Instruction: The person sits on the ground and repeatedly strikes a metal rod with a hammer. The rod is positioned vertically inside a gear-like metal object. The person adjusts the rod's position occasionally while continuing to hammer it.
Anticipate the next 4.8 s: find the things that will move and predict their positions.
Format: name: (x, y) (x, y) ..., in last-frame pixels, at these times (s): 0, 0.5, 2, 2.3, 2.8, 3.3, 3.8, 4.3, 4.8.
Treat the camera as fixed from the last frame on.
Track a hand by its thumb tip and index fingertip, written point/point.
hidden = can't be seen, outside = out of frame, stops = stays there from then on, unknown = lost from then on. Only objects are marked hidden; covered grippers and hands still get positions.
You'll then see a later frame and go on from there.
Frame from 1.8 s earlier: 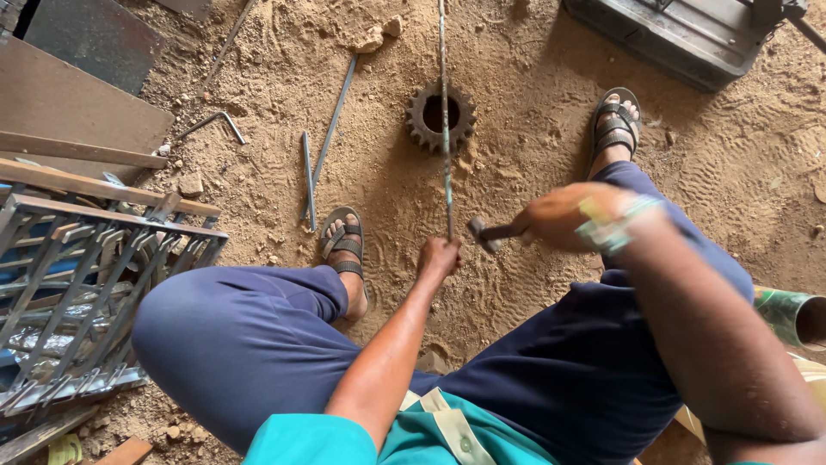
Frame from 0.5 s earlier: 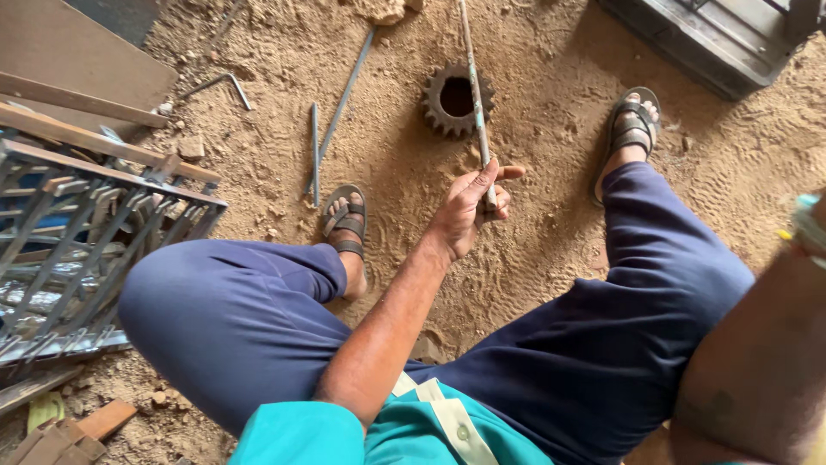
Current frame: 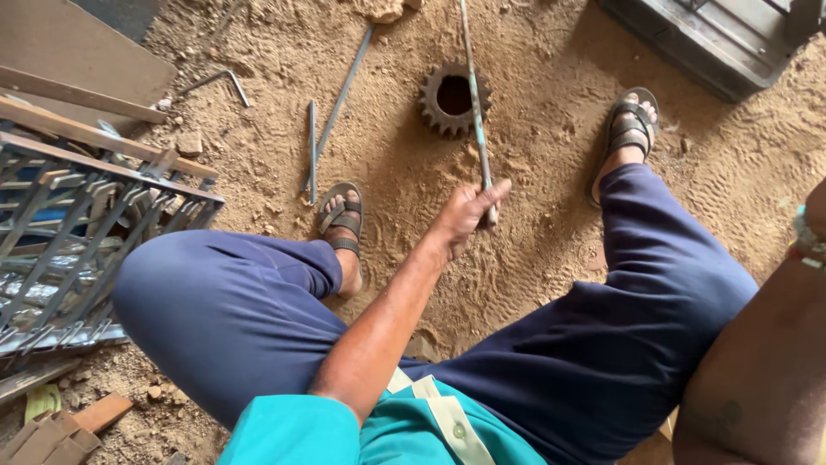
long thin metal rod: (475, 101) (461, 119) (465, 108) (465, 106) (469, 99) (471, 89) (461, 95) (461, 87) (457, 92)
dark-handled hammer: hidden hidden (725, 126) (683, 74) (645, 47) (520, 103) (503, 103) (509, 105) (520, 94)
left hand: (507, 187)/(494, 207) (475, 229)/(465, 238) (446, 213)/(441, 220) (450, 210)/(445, 213) (450, 208)/(449, 209) (445, 194)/(449, 204) stops
right hand: outside/(824, 133) outside/(808, 152) (660, 111)/(635, 159) (592, 123)/(590, 173) (555, 124)/(558, 162) (498, 172)/(503, 194) (477, 154)/(482, 173) (497, 141)/(496, 152) (493, 138)/(497, 155)

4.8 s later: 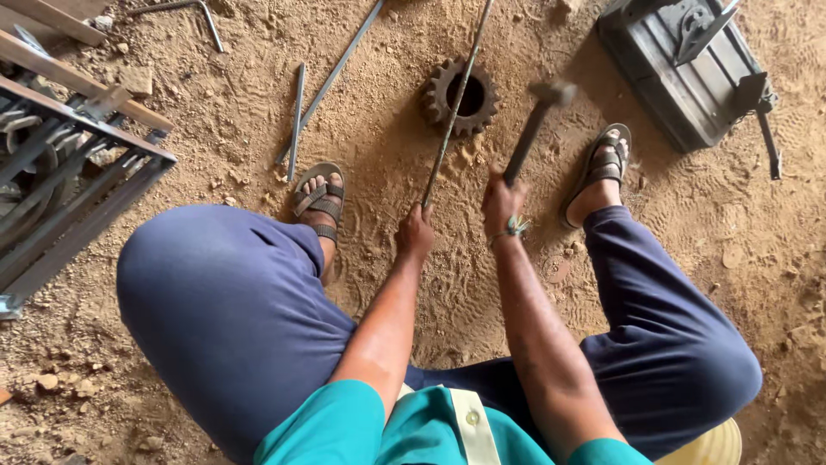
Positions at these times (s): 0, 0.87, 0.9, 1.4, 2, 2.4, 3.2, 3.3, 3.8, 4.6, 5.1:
dark-handled hammer: (532, 129) (495, 141) (487, 147) (566, 128) (550, 123) (509, 131) (540, 112) (548, 127) (515, 140) (543, 114) (488, 124)
right hand: (494, 163)/(495, 181) (473, 181)/(474, 189) (472, 187)/(473, 195) (515, 126)/(506, 148) (509, 154)/(503, 176) (489, 155)/(483, 168) (500, 143)/(498, 168) (503, 140)/(499, 164) (483, 176)/(483, 186) (495, 138)/(491, 160) (467, 173)/(469, 179)

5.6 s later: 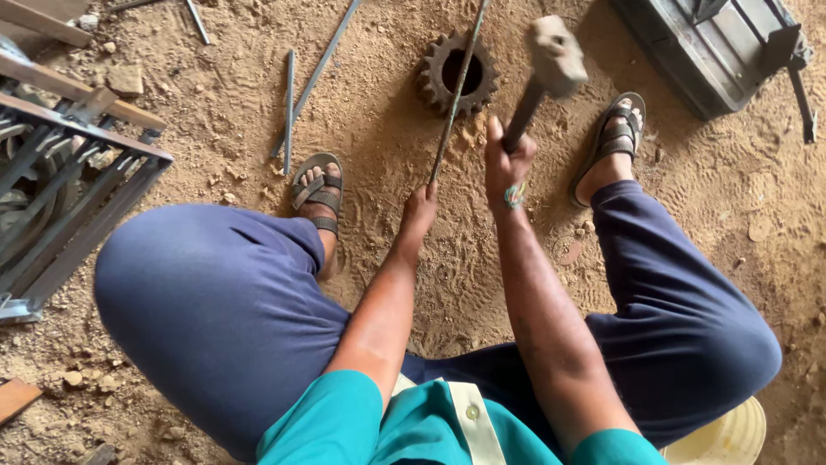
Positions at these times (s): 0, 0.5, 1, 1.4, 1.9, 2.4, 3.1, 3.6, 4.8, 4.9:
long thin metal rod: (457, 93) (459, 94) (458, 90) (459, 94) (456, 110) (455, 119) (453, 114) (455, 108) (454, 114) (453, 116)
dark-handled hammer: (532, 97) (510, 113) (474, 140) (475, 141) (471, 144) (509, 94) (483, 111) (484, 116) (485, 83) (487, 84)
left hand: (431, 184)/(436, 200) (435, 183)/(438, 201) (433, 185)/(437, 195) (435, 191)/(434, 203) (432, 215)/(435, 234) (431, 215)/(426, 228) (425, 211)/(425, 227) (422, 210)/(421, 220) (419, 216)/(418, 231) (418, 216)/(417, 233)
right hand: (492, 129)/(494, 152) (480, 162)/(481, 174) (462, 185)/(468, 192) (461, 184)/(466, 194) (463, 185)/(467, 193) (490, 137)/(493, 159) (477, 147)/(478, 162) (490, 146)/(485, 159) (475, 133)/(479, 143) (471, 130)/(473, 138)

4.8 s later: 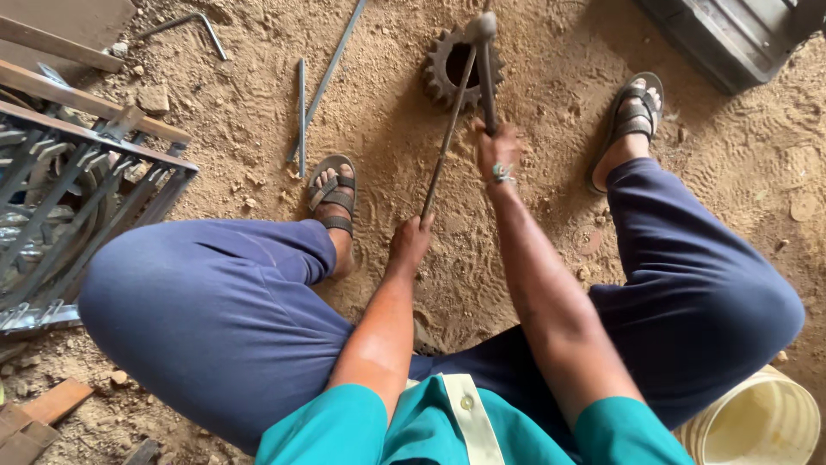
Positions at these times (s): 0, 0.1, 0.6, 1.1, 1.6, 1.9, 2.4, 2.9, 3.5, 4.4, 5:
long thin metal rod: (456, 110) (455, 111) (455, 109) (455, 117) (483, 108) (500, 101) (508, 94) (508, 96) (507, 98) (503, 109) (466, 122)
dark-handled hammer: (485, 75) (486, 75) (496, 117) (492, 122) (490, 125) (495, 102) hidden hidden hidden (495, 96) (494, 125)
left hand: (428, 214)/(429, 230) (427, 214)/(429, 231) (430, 214)/(432, 234) (442, 218)/(439, 224) (491, 168)/(487, 190) (504, 139)/(511, 157) (499, 121)/(528, 118) (497, 116)/(523, 119) (496, 117)/(520, 123) (504, 143)/(506, 154) (466, 186)/(466, 180)
right hand: (479, 126)/(485, 136) (474, 124)/(478, 132) (484, 162)/(491, 167) (478, 165)/(484, 173) (486, 165)/(479, 173) (482, 153)/(470, 162) (487, 149)/(481, 154) (478, 152)/(481, 154) (480, 153)/(482, 154) (485, 158)/(478, 168) (479, 167)/(484, 177)

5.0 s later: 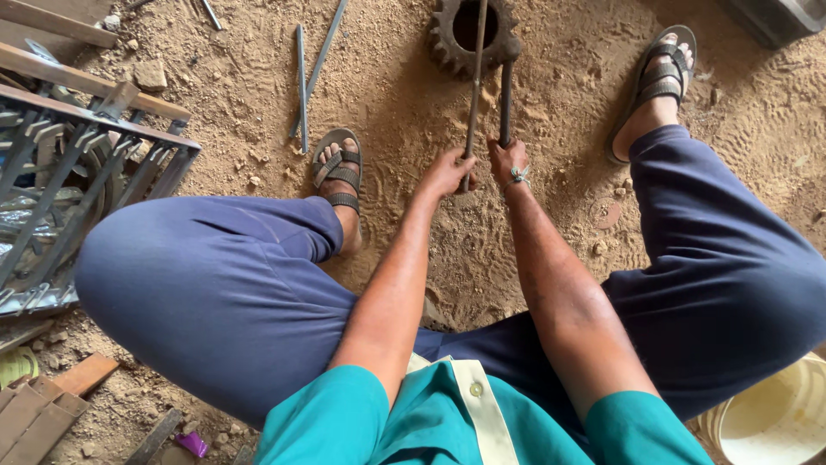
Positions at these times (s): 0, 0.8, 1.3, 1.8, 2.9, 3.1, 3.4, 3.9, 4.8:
long thin metal rod: (475, 90) (469, 61) (467, 60) (469, 66) (463, 63) (461, 61) (461, 63) (459, 63) (468, 63)
dark-handled hammer: (506, 93) (512, 87) (534, 51) (509, 78) (523, 59) (532, 34) (549, 47) (556, 26) (511, 88)
left hand: (475, 160)/(475, 152) (453, 123)/(455, 130) (450, 132)/(452, 139) (451, 134)/(449, 144) (445, 127)/(446, 141) (440, 125)/(442, 139) (442, 127)/(442, 141) (440, 129)/(440, 146) (447, 137)/(447, 149)
right hand: (490, 139)/(495, 150) (495, 133)/(500, 146) (509, 73)/(510, 94) (502, 123)/(507, 136) (507, 107)/(509, 117) (509, 81)/(511, 103) (516, 66)/(515, 90) (522, 69)/(523, 96) (498, 139)/(508, 142)

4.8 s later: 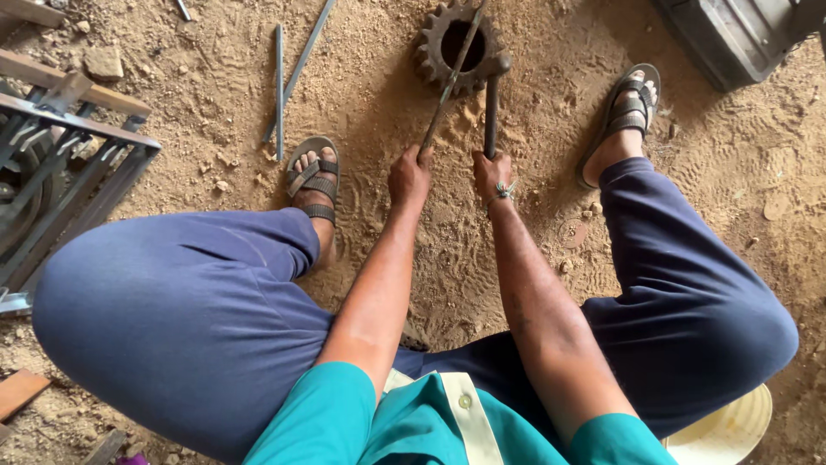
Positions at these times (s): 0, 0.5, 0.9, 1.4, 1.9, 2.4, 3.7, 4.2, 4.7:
long thin metal rod: (453, 78) (453, 84) (451, 81) (451, 75) (459, 75) (468, 90) (455, 94) (453, 88) (451, 81)
dark-handled hammer: (492, 106) (492, 109) (516, 65) (525, 75) (495, 110) (490, 113) (494, 114) (501, 92) (510, 95)
left hand: (428, 150)/(425, 162) (432, 152)/(426, 158) (423, 151)/(423, 161) (422, 155)/(421, 158) (442, 162)/(441, 170) (464, 163)/(466, 175) (440, 172)/(442, 174) (439, 149)/(448, 162) (438, 149)/(444, 164)
right hand: (476, 155)/(485, 158) (474, 154)/(477, 162) (490, 111)/(494, 129) (507, 125)/(506, 133) (481, 158)/(486, 161) (476, 161)/(479, 167) (477, 161)/(483, 165) (481, 133)/(486, 152) (492, 143)/(494, 148)

